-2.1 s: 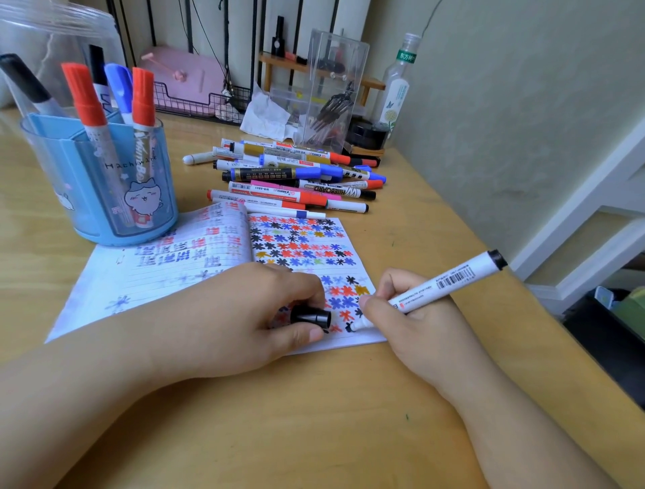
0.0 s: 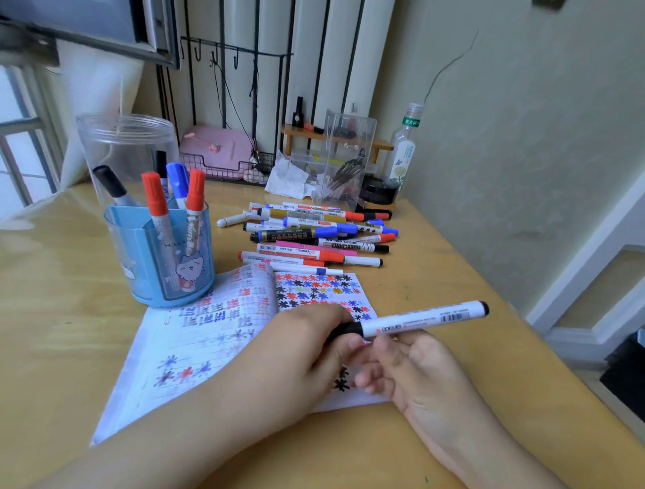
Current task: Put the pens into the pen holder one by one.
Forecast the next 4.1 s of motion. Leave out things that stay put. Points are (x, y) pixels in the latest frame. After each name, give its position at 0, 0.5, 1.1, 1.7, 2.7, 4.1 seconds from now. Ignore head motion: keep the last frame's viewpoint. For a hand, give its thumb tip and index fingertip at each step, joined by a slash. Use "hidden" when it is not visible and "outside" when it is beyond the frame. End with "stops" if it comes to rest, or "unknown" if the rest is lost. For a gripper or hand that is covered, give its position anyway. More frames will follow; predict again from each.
white marker with black cap: hidden (269, 285) (208, 189) (184, 163) (171, 216) (171, 216)
black marker cap: hidden (234, 286) (258, 158) (215, 111) (165, 183) (165, 183)
thin white pen with blue band: (302, 269) (302, 269) hidden hidden hidden (348, 329)
small white pen cap: (335, 272) hidden hidden hidden hidden (333, 329)

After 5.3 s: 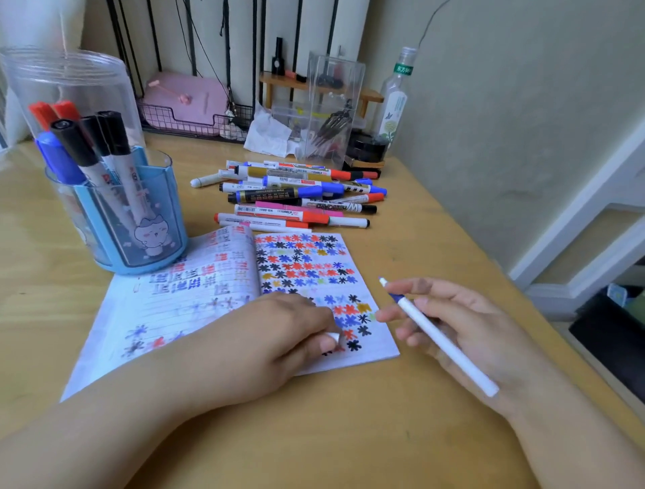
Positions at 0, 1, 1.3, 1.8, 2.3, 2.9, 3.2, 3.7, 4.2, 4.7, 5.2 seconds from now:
thin white pen with blue band: (441, 340) (430, 319) (428, 319) (430, 318) (452, 299) (378, 253) (368, 260) (360, 264) (272, 260) (200, 185) (162, 132)
small white pen cap: (332, 339) (329, 345) (329, 345) (329, 345) (322, 321) (290, 276) (298, 278) (298, 279) (244, 261) (246, 155) (207, 88)
left hand: (341, 331)/(344, 337) (336, 349)/(348, 340) (337, 350)/(346, 341) (337, 351)/(347, 343) (335, 321)/(335, 331) (304, 275)/(306, 279) (313, 280)/(312, 289) (305, 280)/(294, 297) (248, 244)/(240, 259) (115, 257)/(85, 169) (129, 292)/(113, 209)
right hand: (405, 303)/(385, 296) (374, 311)/(406, 333) (371, 313)/(403, 333) (374, 311)/(407, 334) (391, 286)/(407, 303) (340, 246)/(360, 265) (318, 249)/(346, 273) (307, 254)/(334, 275) (272, 258)/(267, 251) (207, 177)/(186, 183) (182, 110)/(173, 129)

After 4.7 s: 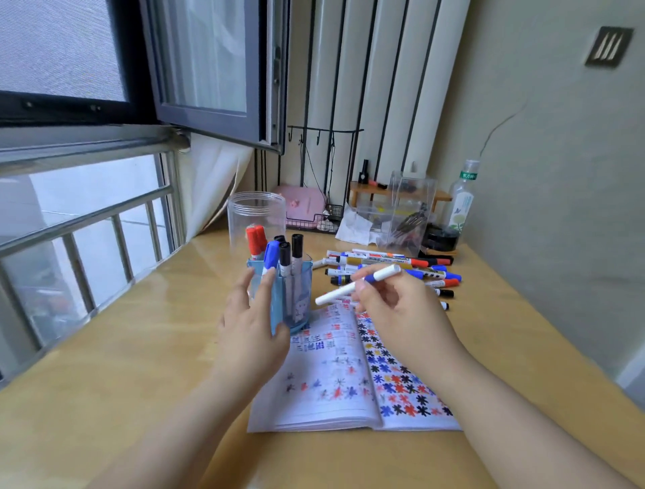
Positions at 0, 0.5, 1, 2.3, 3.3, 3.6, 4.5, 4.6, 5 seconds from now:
thin white pen with blue band: (357, 286) (328, 252) (296, 258) (285, 279) stops
small white pen cap: (387, 272) (357, 230) (306, 226) (282, 265) stops
red whiteboard marker: hidden hidden hidden (380, 294) (426, 374) (437, 381) (525, 362) (541, 388) (534, 394)
red marker cap: hidden hidden hidden (402, 295) (414, 368) (420, 373) (432, 391) (435, 396) (438, 404)
left hand: (278, 323)/(270, 268) (282, 349)/(282, 292) (280, 324)/(272, 282) (373, 311)/(372, 296) (424, 368)/(405, 376) (428, 370)/(407, 379) (452, 402)/(441, 390) (452, 405)/(445, 395) (455, 406)/(448, 409)
right hand: (358, 281)/(349, 285) (339, 239)/(331, 249) (299, 238)/(299, 249) (390, 294)/(392, 287) (416, 376)/(417, 376) (418, 377)/(423, 386) (493, 382)/(476, 364) (486, 375)/(487, 369) (471, 378)/(492, 399)

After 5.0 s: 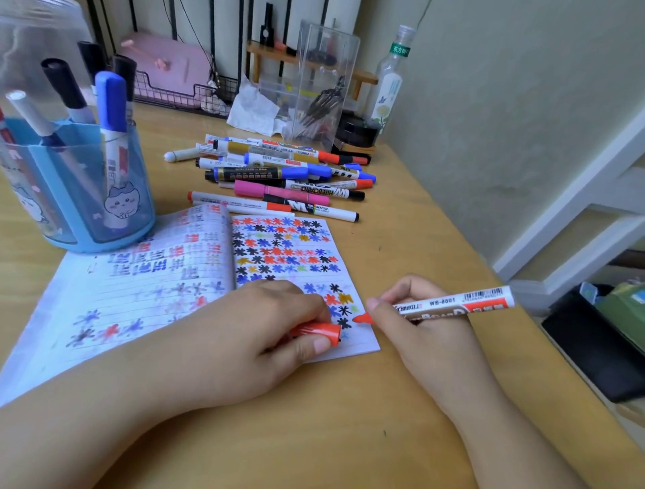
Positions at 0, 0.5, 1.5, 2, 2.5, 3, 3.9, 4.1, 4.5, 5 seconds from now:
blue pen holder: (83, 187) (83, 187) (83, 187) (83, 187) (83, 187) (83, 187) (83, 187) (74, 190) (72, 183) (68, 180)
red whiteboard marker: (435, 308) (428, 310) (435, 306) (437, 231) (383, 227) (365, 246) (167, 201) (121, 122) (94, 80) (98, 147)
red marker cap: (317, 332) (318, 333) (317, 333) (281, 255) (273, 243) (287, 270) (124, 168) (166, 86) (117, 39) (94, 108)
left hand: (336, 336)/(333, 334) (330, 340)/(331, 330) (331, 338)/(331, 330) (298, 258)/(299, 262) (289, 240)/(296, 240) (299, 268)/(286, 288) outside outside (12, 231)/(3, 118) (48, 223)/(52, 172)
right hand: (366, 294)/(387, 318) (367, 302)/(399, 325) (366, 308)/(405, 324) (364, 209)/(373, 235) (332, 205)/(356, 234) (310, 232)/(336, 262) (125, 209)/(133, 205) (82, 111)/(84, 112) (54, 52)/(69, 76) (84, 132)/(108, 136)

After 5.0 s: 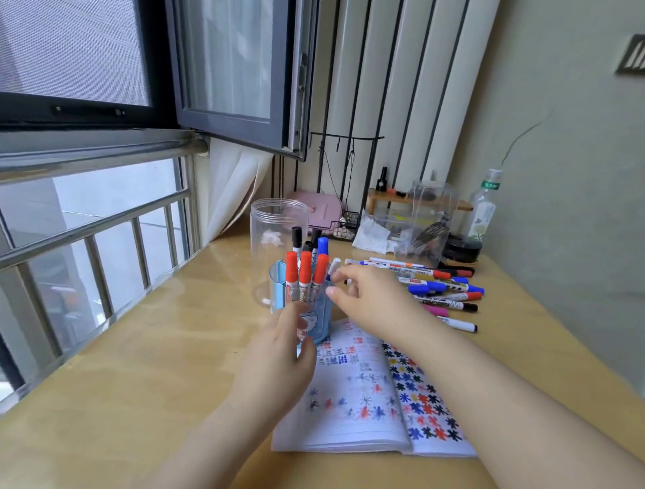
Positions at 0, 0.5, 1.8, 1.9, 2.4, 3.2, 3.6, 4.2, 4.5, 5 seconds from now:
thin white pen with pink band: hidden (414, 325) (443, 330) (457, 351) (469, 391) (565, 450) (574, 409) (562, 407) stops
small white pen cap: hidden hidden (429, 308) (445, 325) (455, 383) (467, 405) (479, 427) (484, 437) stops
left hand: (308, 334)/(312, 305) (404, 318)/(405, 305) (427, 331)/(420, 320) (447, 346)/(444, 322) (464, 384)/(446, 392) (471, 410)/(473, 412) (485, 431)/(492, 431) (492, 442)/(501, 437) (484, 439)/(480, 447) (493, 441)/(505, 436)
right hand: (327, 284)/(331, 282) (440, 335)/(439, 327) (466, 357)/(472, 366) (481, 379)/(486, 385) (475, 400)/(474, 401) (529, 408)/(510, 399) (518, 408)/(525, 424) (516, 415)/(544, 435) (512, 414)/(535, 431) (514, 417)/(541, 437)

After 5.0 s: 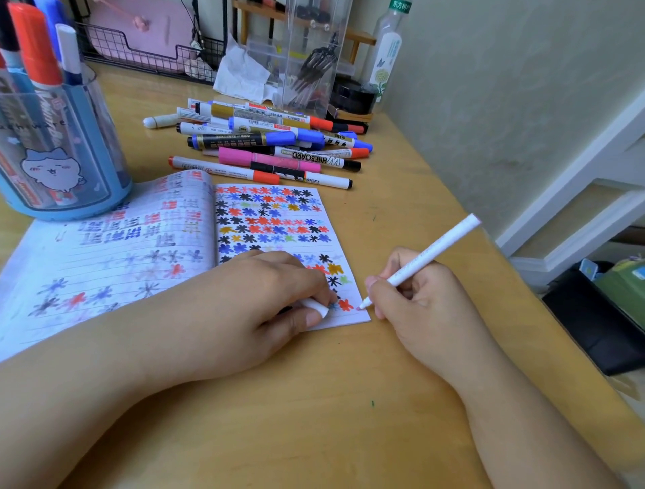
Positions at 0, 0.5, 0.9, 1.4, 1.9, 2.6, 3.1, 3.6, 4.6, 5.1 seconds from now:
thin white pen with pink band: (421, 260) (448, 249) (450, 255) (430, 256) (413, 262) outside outside hidden hidden hidden
small white pen cap: (315, 307) (314, 306) (310, 266) (316, 268) (327, 269) outside outside hidden hidden hidden
left hand: (324, 310)/(343, 301) (338, 298)/(336, 313) (327, 265)/(327, 277) (334, 270)/(336, 284) (345, 269)/(334, 301) outside outside outside (234, 214)/(228, 204) (215, 196)/(217, 193)
right hand: (366, 277)/(389, 294) (385, 258)/(400, 279) (410, 251)/(400, 263) (384, 258)/(384, 264) (351, 270)/(371, 273) outside outside outside (277, 185)/(275, 160) (238, 166)/(246, 163)

